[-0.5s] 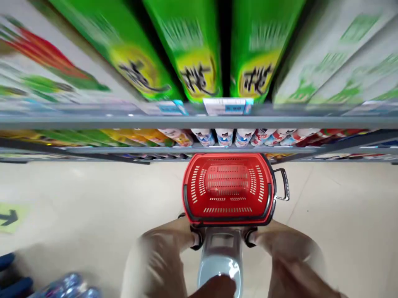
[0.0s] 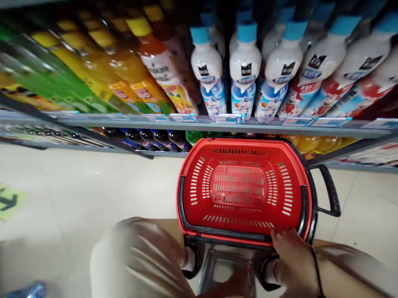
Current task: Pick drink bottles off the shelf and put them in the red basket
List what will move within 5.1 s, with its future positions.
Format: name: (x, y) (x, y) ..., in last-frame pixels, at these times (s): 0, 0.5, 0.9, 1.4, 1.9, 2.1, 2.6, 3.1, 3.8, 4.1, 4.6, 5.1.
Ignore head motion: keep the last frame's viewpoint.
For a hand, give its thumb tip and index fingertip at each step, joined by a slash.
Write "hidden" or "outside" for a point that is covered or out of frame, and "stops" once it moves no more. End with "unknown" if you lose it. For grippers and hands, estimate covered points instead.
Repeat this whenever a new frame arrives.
red shopping basket: (243, 192) (237, 199) (234, 210) (229, 193) (231, 196) (232, 196) (238, 209) stops
white strawberry drink bottle with blue cap: (348, 79) (348, 79) (348, 79) (348, 79) (346, 85) (362, 86) (324, 248) (218, 194) (228, 188) (225, 185) (224, 189) (220, 185)
right hand: (282, 239)/(273, 234) (273, 250)/(274, 238) (294, 221)/(295, 211) outside (340, 85)/(374, 44) (346, 96)/(394, 52) unknown

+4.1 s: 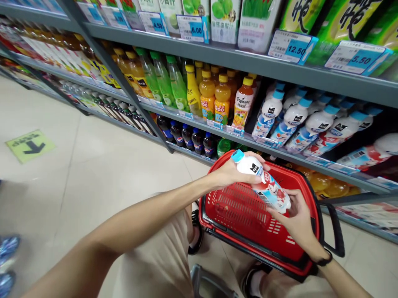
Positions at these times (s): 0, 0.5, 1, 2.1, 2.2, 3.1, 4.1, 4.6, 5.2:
white strawberry drink bottle with blue cap: (262, 182) (263, 183) (258, 182) (266, 178) (267, 176) (273, 182) (258, 181) (264, 204) (266, 194)
left hand: (263, 183)/(263, 165) (254, 153)/(265, 154) (248, 141)/(258, 151) (252, 150)/(256, 151) (250, 147)/(254, 150) (262, 164)/(262, 157) (263, 177)/(255, 168) (263, 210)/(264, 198) (266, 194)/(263, 187)
right hand: (267, 209)/(281, 196) (281, 195)/(263, 211) (261, 215)/(272, 199) (289, 189)/(268, 211) (286, 192)/(267, 200) (290, 189)/(274, 204) (277, 194)/(266, 213) (286, 214)/(290, 214) (290, 214)/(291, 210)

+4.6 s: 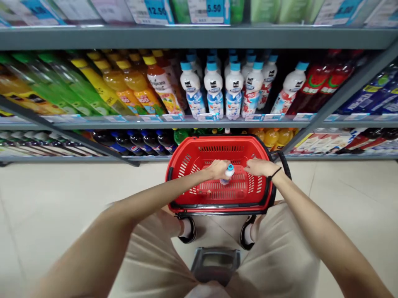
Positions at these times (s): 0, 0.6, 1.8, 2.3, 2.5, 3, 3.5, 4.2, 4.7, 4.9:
white strawberry drink bottle with blue cap: (228, 173) (234, 165) (236, 166) hidden hidden hidden hidden hidden hidden hidden
white strawberry drink bottle with blue cap: (252, 91) (252, 91) (268, 91) (216, 146) (208, 150) (206, 151) (207, 152) (211, 154) (208, 154) (206, 156)
left hand: (229, 179)/(228, 168) (236, 165)/(232, 160) (273, 97)/(284, 62) (214, 141)/(199, 106) (196, 147)/(185, 117) (188, 153)/(181, 126) (185, 154)/(180, 136) (188, 160)/(185, 138) (188, 159)/(184, 139) (186, 157)/(183, 139)
right hand: (243, 172)/(247, 171) (246, 171)/(248, 168) (244, 158)/(246, 157) (230, 147)/(217, 167) (213, 166)/(217, 169) (212, 167)/(222, 156) (216, 160)/(221, 157) (216, 169)/(226, 155) (214, 167)/(224, 155) (212, 163)/(218, 161)

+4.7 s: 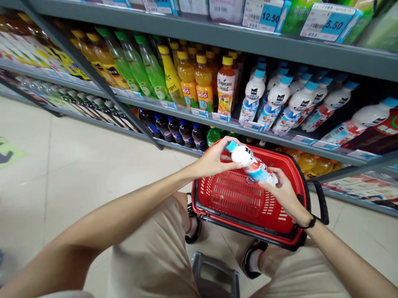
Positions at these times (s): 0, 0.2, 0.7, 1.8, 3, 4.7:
white strawberry drink bottle with blue cap: (252, 165) (250, 167) (248, 163) (250, 161) (246, 167) (250, 176)
left hand: (242, 168)/(241, 146) (242, 165)/(240, 145) (238, 156)/(236, 138) (236, 146)/(235, 134) (238, 144)/(227, 152) (271, 160)/(267, 158)
right hand: (258, 181)/(266, 171) (260, 178)/(260, 175) (267, 175)/(258, 181) (273, 171)/(259, 184) (266, 174)/(259, 185) (267, 189)/(269, 186)

